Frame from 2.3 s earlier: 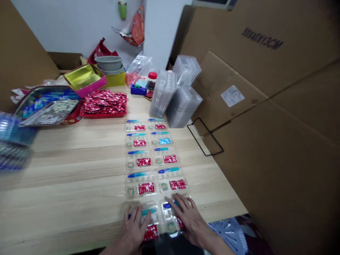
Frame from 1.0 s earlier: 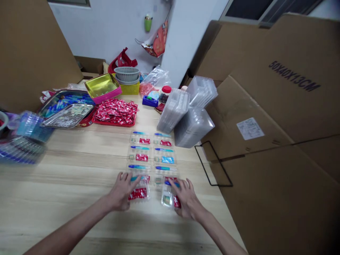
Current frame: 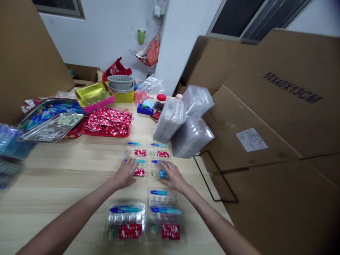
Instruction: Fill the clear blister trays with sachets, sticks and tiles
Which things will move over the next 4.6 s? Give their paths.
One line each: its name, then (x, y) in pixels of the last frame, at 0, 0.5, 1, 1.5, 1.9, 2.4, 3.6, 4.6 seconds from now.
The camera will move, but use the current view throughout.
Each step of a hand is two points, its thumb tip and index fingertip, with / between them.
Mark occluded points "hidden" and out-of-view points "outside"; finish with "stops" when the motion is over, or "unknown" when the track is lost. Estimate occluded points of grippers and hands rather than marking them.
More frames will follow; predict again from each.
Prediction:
filled blister tray with red sachet: (165, 223) (165, 223) (165, 223) (165, 223) (165, 223) (165, 223) (165, 223) (164, 208)
filled blister tray with red sachet: (162, 198) (162, 198) (162, 198) (162, 198) (162, 198) (162, 198) (162, 198) (166, 189)
filled blister tray with red sachet: (135, 169) (135, 170) (138, 148) (133, 156) (123, 173) (119, 175) hidden hidden
filled blister tray with blue sachet: (161, 169) (160, 170) (161, 171) (159, 152) (157, 156) (156, 163) (115, 173) (115, 173)
filled blister tray with red sachet: (137, 149) (137, 149) (135, 154) (133, 158) (123, 175) (119, 177) hidden hidden
filled blister tray with red sachet: (160, 151) (160, 151) (160, 151) (158, 155) (157, 158) (155, 165) hidden hidden
left hand: (134, 179)/(138, 163) (133, 184)/(140, 162) (135, 158)/(141, 141) (128, 165)/(138, 147) (115, 184)/(128, 161) (119, 188)/(123, 161) (148, 250)/(157, 206) (157, 225)/(171, 197)
right hand: (162, 180)/(159, 162) (165, 184)/(161, 166) (166, 183)/(159, 160) (161, 161)/(158, 142) (158, 166)/(154, 145) (159, 174)/(154, 152) (167, 195)/(165, 186) (181, 193)/(180, 184)

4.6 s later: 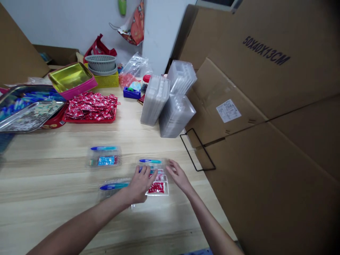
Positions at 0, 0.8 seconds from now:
right hand: (166, 166)/(166, 160) (163, 174)/(164, 166)

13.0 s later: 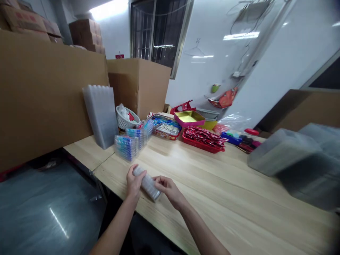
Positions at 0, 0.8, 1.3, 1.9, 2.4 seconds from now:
empty clear blister tray: hidden hidden (162, 168) (169, 160) (169, 160)
right hand: (155, 183)/(157, 186) (168, 183)/(171, 187) (168, 169)/(168, 175) (179, 160)/(179, 162) (162, 181)/(165, 189)

